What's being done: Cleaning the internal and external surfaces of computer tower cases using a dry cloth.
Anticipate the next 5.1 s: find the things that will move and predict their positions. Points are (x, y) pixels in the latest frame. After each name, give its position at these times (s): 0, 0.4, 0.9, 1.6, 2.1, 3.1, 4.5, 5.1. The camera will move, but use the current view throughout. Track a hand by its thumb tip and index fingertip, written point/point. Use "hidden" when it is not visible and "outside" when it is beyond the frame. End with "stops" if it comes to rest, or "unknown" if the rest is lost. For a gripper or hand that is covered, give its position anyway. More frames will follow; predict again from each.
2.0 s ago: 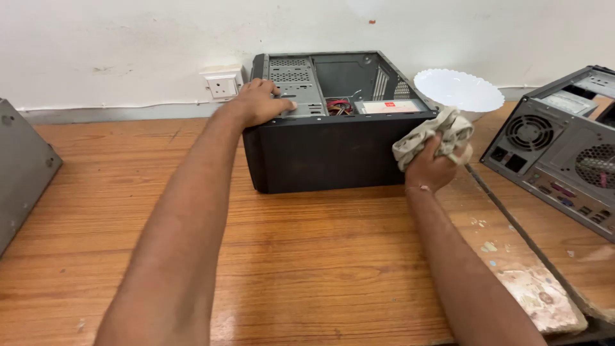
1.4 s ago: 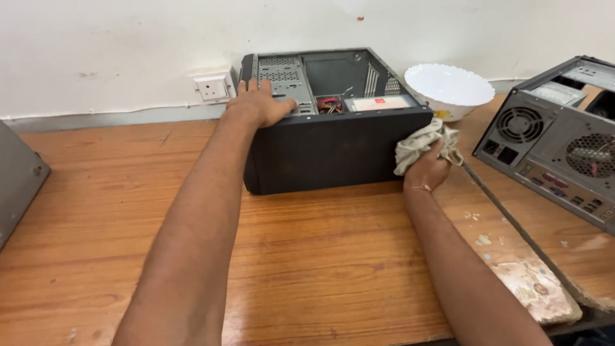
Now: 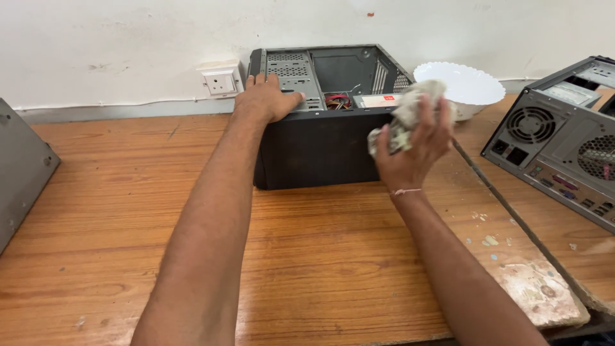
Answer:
crumpled off-white cloth: (409, 115) (406, 117) (406, 122) (355, 127) (419, 131) (424, 131) (326, 137) (333, 115)
left hand: (302, 97)/(271, 75) (300, 96)/(272, 74) (299, 99)/(272, 78) (304, 92)/(271, 79) (304, 94)/(273, 82) (306, 97)/(272, 81) (300, 86)/(269, 81) (306, 76)/(277, 65)
right hand: (388, 125)/(429, 97) (395, 127)/(408, 101) (401, 130)/(413, 105) (357, 140)/(359, 113) (418, 136)/(447, 108) (412, 137)/(447, 117) (325, 156)/(320, 127) (336, 93)/(353, 103)

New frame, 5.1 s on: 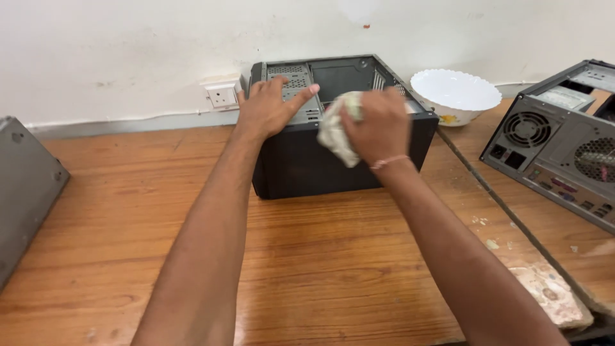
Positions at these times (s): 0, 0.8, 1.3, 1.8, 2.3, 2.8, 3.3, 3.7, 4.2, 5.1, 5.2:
crumpled off-white cloth: (340, 125) (305, 113) (308, 99) (308, 106) (296, 84) (307, 95) (314, 111) (302, 87) (310, 96) (306, 101) (299, 95)
left hand: (313, 89)/(284, 80) (295, 112)/(306, 95) (312, 96)/(297, 81) (316, 114)/(299, 96) (304, 86)/(285, 72) (313, 102)/(296, 90) (321, 118)/(306, 99) (310, 91)/(294, 77) (315, 98)/(303, 89) (313, 105)/(299, 85) (304, 99)/(290, 81)
right hand: (343, 104)/(359, 113) (360, 86)/(364, 86) (368, 95)/(374, 99) (365, 99)/(372, 104) (364, 93)/(371, 104) (371, 98)/(378, 107) (377, 109)/(374, 111) stops

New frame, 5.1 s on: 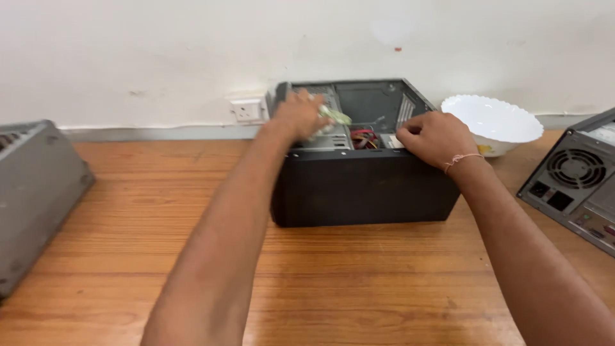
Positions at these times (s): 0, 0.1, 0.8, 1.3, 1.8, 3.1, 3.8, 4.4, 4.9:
crumpled off-white cloth: (327, 116) (320, 109) (323, 99) (339, 145) (296, 111) (293, 111) (294, 125) (291, 94) (295, 86)
left hand: (334, 122)/(321, 100) (325, 114)/(312, 94) (328, 106)/(314, 96) (346, 155)/(339, 134) (310, 117)/(298, 106) (304, 115)/(288, 102) (307, 127)/(285, 112) (302, 95)/(283, 87) (300, 90)/(287, 75)
right hand: (403, 131)/(404, 134) (402, 129)/(402, 133) (404, 130)/(406, 135) (407, 135)/(408, 139) (402, 129)/(403, 135) (405, 134)/(407, 140) (406, 134)/(403, 138) (409, 126)/(398, 131) (416, 128)/(403, 134)

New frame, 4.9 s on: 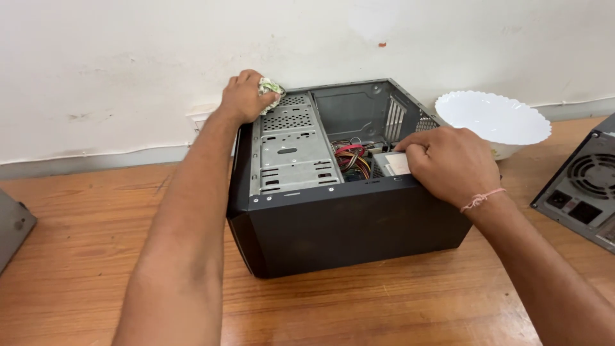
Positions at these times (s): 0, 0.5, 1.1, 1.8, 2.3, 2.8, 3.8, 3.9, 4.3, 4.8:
crumpled off-white cloth: (270, 92) (273, 99) (314, 157) (317, 119) (309, 111) (323, 143) (366, 148) (429, 148) (394, 155) (457, 143)
left hand: (277, 97)/(260, 79) (275, 106)/(264, 92) (312, 166)/(306, 148) (315, 123)/(304, 106) (310, 116)/(297, 100) (326, 150)/(315, 129) (307, 106)/(304, 124) (319, 125)/(289, 119) (316, 154)/(276, 134) (318, 157)/(280, 136)
right hand: (420, 147)/(404, 153) (421, 144)/(408, 150) (427, 154)/(414, 160) (421, 154)/(408, 159) (418, 151)/(409, 158) (414, 156)/(411, 161) (364, 158)/(361, 134) (436, 156)/(432, 134) (392, 172)/(393, 150) (440, 159)/(456, 135)

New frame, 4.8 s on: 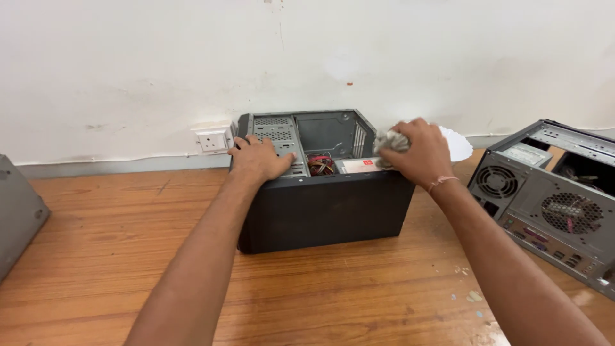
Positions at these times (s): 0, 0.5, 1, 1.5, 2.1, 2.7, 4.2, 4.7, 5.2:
crumpled off-white cloth: (390, 145) (383, 133) (373, 123) (360, 116) (355, 109) (364, 128) (379, 130) (328, 152) (392, 142)
left hand: (293, 156)/(264, 141) (293, 152)/(266, 139) (295, 151)/(266, 137) (294, 149)/(266, 137) (297, 149)/(265, 136) (294, 148)/(265, 134) (310, 161)/(276, 139) (300, 153)/(272, 137) (296, 152)/(270, 136)
right hand: (379, 156)/(390, 140) (387, 141)/(393, 128) (377, 132)/(385, 120) (366, 122)/(372, 110) (357, 114)/(364, 103) (366, 128)/(367, 124) (388, 142)/(385, 128) (322, 157)/(332, 151) (388, 141)/(403, 137)

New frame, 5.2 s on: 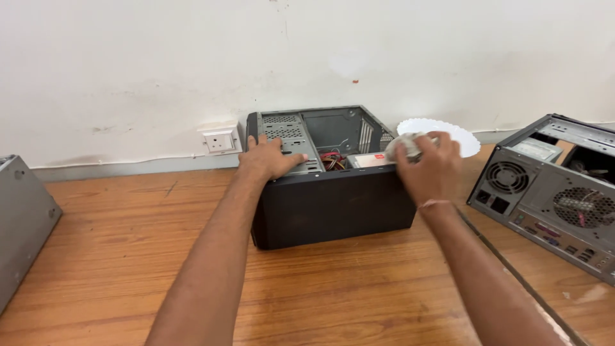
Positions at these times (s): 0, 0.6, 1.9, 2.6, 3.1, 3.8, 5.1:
crumpled off-white cloth: (404, 148) (360, 174) (313, 200) (396, 169) (402, 201) (380, 186) (331, 205)
left hand: (306, 159)/(279, 143) (293, 153)/(274, 143) (286, 145)/(273, 149) (290, 147)/(276, 147) stops
right hand: (400, 146)/(415, 143) (348, 195)/(360, 187) (314, 221)/(298, 210) (388, 179)/(392, 165) (402, 208)/(406, 201) (373, 205)/(372, 183) (339, 220)/(324, 204)

